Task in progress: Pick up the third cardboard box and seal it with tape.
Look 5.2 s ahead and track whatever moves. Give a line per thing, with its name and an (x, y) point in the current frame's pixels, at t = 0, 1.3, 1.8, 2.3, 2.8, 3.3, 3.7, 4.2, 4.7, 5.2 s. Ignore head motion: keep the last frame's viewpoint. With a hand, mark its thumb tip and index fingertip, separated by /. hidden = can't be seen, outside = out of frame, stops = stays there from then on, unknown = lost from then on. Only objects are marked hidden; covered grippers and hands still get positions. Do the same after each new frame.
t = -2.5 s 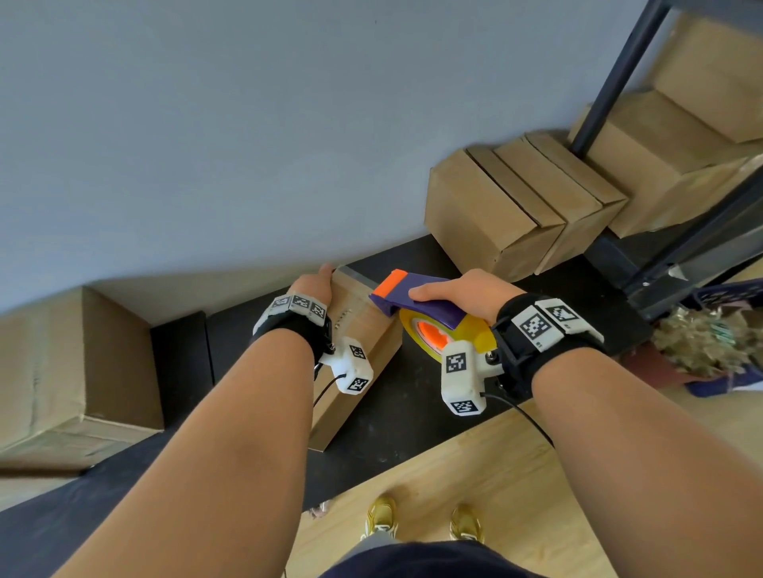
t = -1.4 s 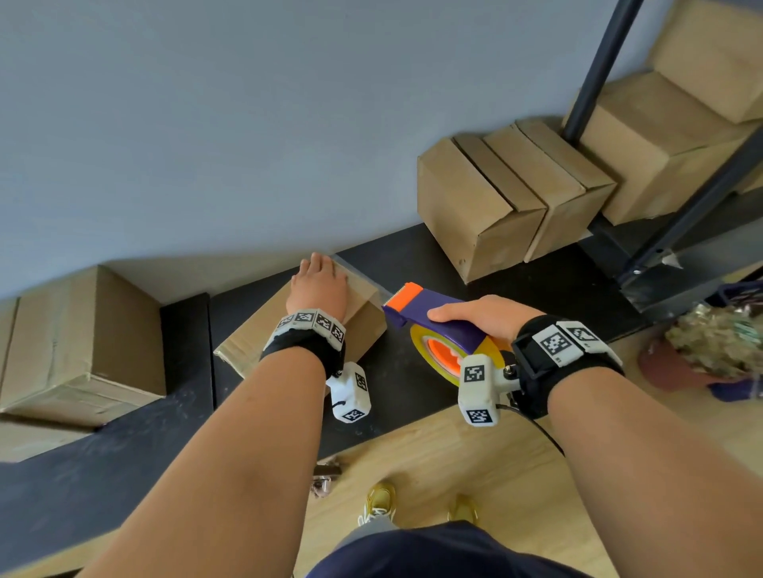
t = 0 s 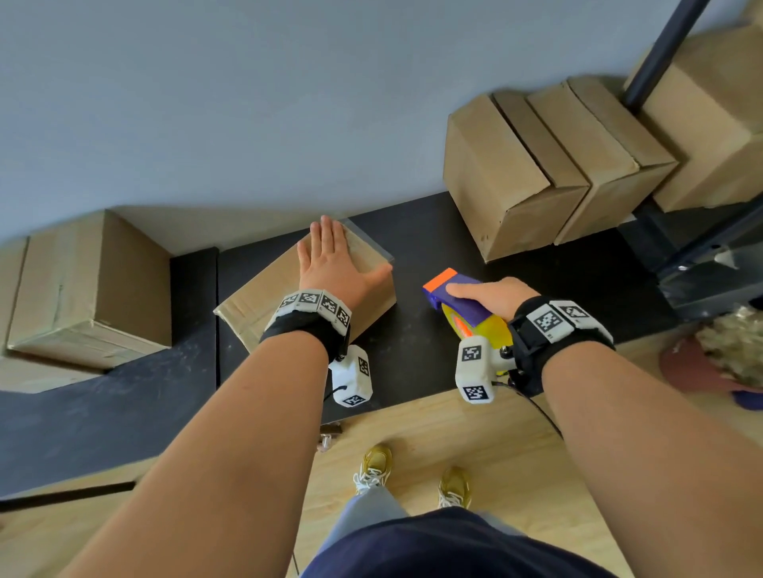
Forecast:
small brown cardboard box: (305, 298) (292, 287) (328, 252) (321, 249) (327, 248) stops
purple and orange tape dispenser: (463, 307) (439, 308) stops
left hand: (389, 261)/(334, 220) (376, 289)/(357, 247) (311, 322)/(339, 274) (253, 300)/(271, 277) (266, 291)/(280, 276) (275, 287)/(285, 280) (285, 289)/(283, 279) (286, 288)/(285, 285) (305, 278)/(285, 292) (280, 298)/(283, 277)
right hand: (447, 292)/(473, 303) (445, 276)/(441, 279) (406, 274)/(388, 241) (368, 269)/(344, 258) (361, 276)/(350, 264) (361, 280)/(350, 266) (348, 280)/(349, 266) (348, 279)/(353, 276) (323, 278)/(347, 269) (360, 279)/(349, 268)

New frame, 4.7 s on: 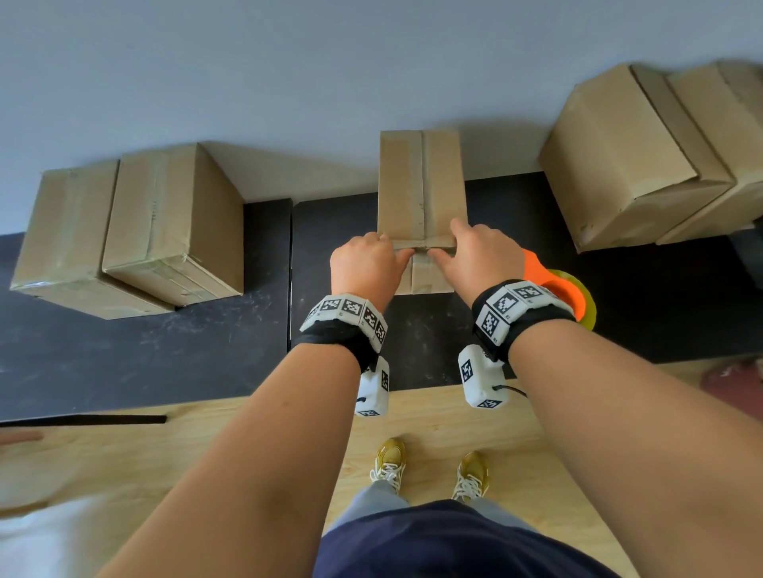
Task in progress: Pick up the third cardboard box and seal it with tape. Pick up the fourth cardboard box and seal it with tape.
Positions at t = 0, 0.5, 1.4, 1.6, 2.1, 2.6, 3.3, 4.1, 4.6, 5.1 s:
small brown cardboard box: (422, 209) (419, 213) (318, 207) (276, 217) (260, 214) (248, 217) stops
small brown cardboard box: (629, 160) (629, 160) (629, 160) (629, 160) (629, 160) (629, 160) (629, 160) (629, 160) (611, 152) (571, 170)
purple and orange tape dispenser: (558, 288) (558, 288) (558, 288) (558, 288) (558, 288) (558, 288) (553, 291) (641, 303) (741, 283) (739, 270)
left hand: (411, 243)/(382, 254) (379, 260)/(382, 239) (261, 271)/(267, 243) (212, 272)/(219, 251) (195, 264)/(203, 241) (346, 237)/(359, 208) (449, 294)/(457, 273) (545, 257)/(551, 229) (669, 210)/(698, 140) (632, 221)/(659, 165)
right hand: (430, 245)/(453, 239) (470, 252)/(457, 239) (345, 229)/(339, 217) (295, 233)/(289, 221) (285, 236)/(273, 210) (448, 252)/(445, 232) (508, 320)/(532, 314) (621, 267)/(610, 293) (725, 248)/(732, 281) (735, 236)/(734, 268)

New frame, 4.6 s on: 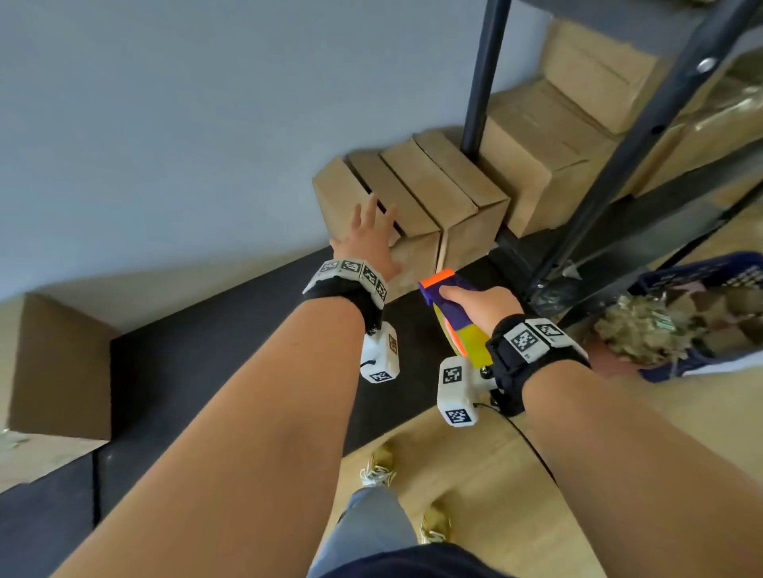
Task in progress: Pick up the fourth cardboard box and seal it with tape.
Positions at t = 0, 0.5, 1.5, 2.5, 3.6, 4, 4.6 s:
small brown cardboard box: (372, 217) (350, 239) (297, 299) stops
purple and orange tape dispenser: (455, 313) (455, 302) (351, 267) (264, 253) (264, 256) (255, 256) (253, 254)
left hand: (396, 266)/(392, 208) (378, 280)/(381, 230) (268, 225)/(294, 253) (164, 193)/(164, 204) (230, 247)/(235, 243) (212, 239)/(223, 247) (223, 244)/(229, 221)
right hand: (440, 287)/(464, 307) (444, 274)/(467, 294) (340, 245)/(356, 270) (231, 227)/(274, 243) (237, 229)/(267, 240) (233, 232)/(255, 242) (200, 223)/(256, 246)

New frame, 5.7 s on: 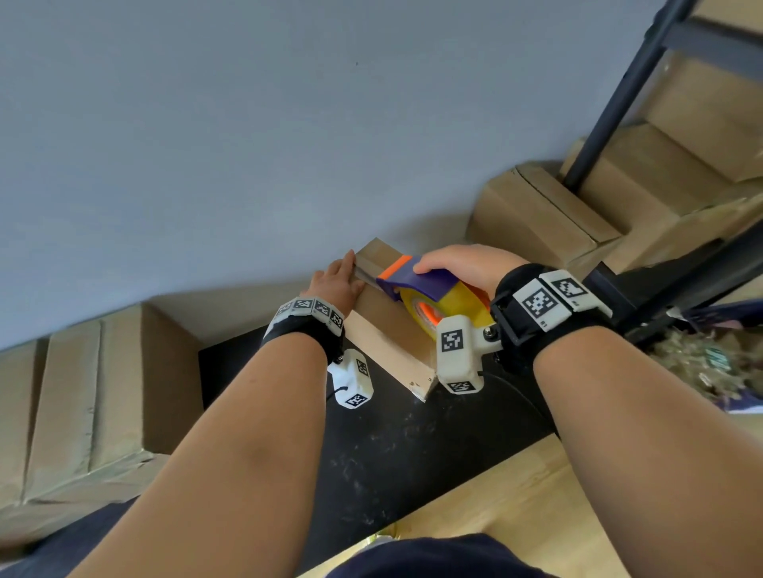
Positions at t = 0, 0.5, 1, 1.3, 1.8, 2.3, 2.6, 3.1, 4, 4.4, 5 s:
small brown cardboard box: (396, 322) (393, 315) (397, 316) (395, 316) (400, 317) (398, 314) (399, 314) (403, 311) (414, 316) stops
purple and orange tape dispenser: (429, 298) (496, 349) (495, 352) (497, 349) (501, 355) (495, 354) (499, 355) (541, 387) (524, 384) (542, 390) (551, 391)
left hand: (360, 277)/(350, 250) (359, 277)/(348, 249) (359, 288)/(360, 256) (381, 291)/(379, 264) (387, 289)/(380, 264) (403, 292)/(375, 264) (418, 290)/(416, 260) (432, 292)/(429, 268) (443, 337)/(432, 291) (447, 363)/(434, 305) (449, 357)/(438, 307)
right hand: (407, 266)/(420, 279) (480, 320)/(492, 338) (474, 325)/(496, 341) (481, 326)/(500, 340) (487, 334)/(503, 347) (485, 336)/(502, 351) (486, 337)/(507, 355) (532, 373)/(539, 388) (512, 369)/(524, 375) (532, 379)/(539, 387) (545, 378)/(554, 385)

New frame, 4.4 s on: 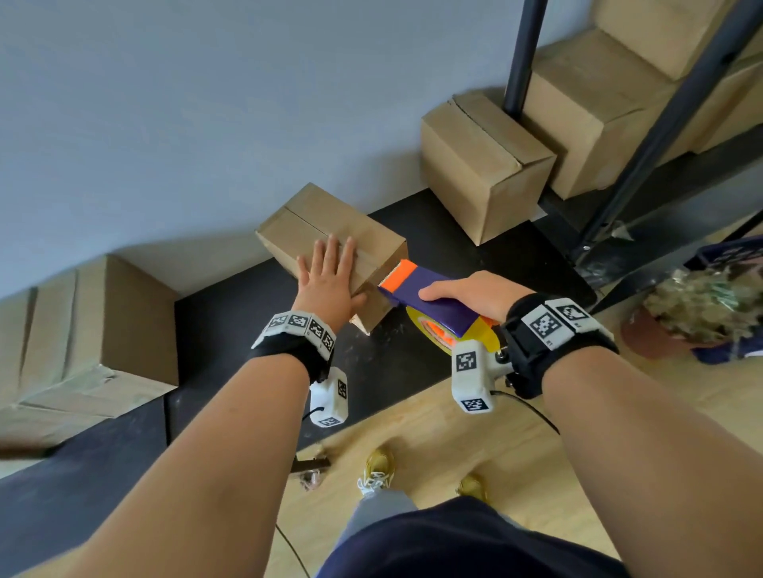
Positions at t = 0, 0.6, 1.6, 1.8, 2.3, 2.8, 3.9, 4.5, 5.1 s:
small brown cardboard box: (334, 253) (336, 255) (337, 248) (339, 248) (338, 251) (336, 246) (320, 284) (336, 304) (336, 304)
purple and orange tape dispenser: (438, 305) (443, 304) (430, 308) (440, 313) (438, 318) (420, 311) (452, 275) (443, 268) (441, 278)
left hand: (367, 291)/(350, 237) (368, 285)/(355, 239) (382, 258)/(368, 226) (383, 258)/(369, 227) (386, 262)/(367, 229) (381, 260)/(370, 226) (344, 267)/(344, 246) (358, 236)/(368, 253) (373, 251)/(379, 254)
right hand: (419, 292)/(442, 305) (428, 290)/(452, 301) (415, 300)/(438, 322) (429, 304)/(450, 325) (413, 305)/(441, 310) (400, 288)/(414, 302) (432, 256)/(452, 274) (428, 259)/(441, 274) (427, 264)/(439, 279)

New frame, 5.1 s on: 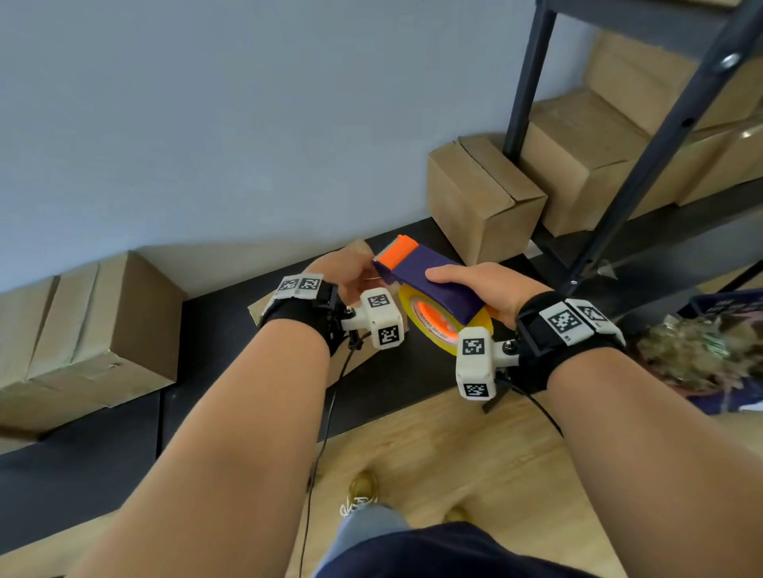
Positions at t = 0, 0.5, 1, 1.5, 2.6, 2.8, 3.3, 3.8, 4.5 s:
purple and orange tape dispenser: (432, 293) (445, 312) (428, 304) (422, 307) (423, 309) (429, 315) (454, 349) (441, 346) (449, 358)
left hand: (373, 267)/(378, 269) (348, 217)/(343, 221) (353, 223)/(344, 236) (358, 233)/(357, 247) (373, 263)/(365, 258) (370, 265)/(365, 257) (373, 269)/(361, 244) (395, 284)/(362, 247) (403, 288)/(361, 248)
right hand: (419, 279)/(431, 296) (432, 288)/(444, 306) (412, 279)/(429, 300) (410, 281)/(425, 304) (408, 287)/(429, 306) (415, 300)/(436, 318) (441, 336)/(458, 355) (426, 326)/(450, 341) (435, 332)/(442, 347)

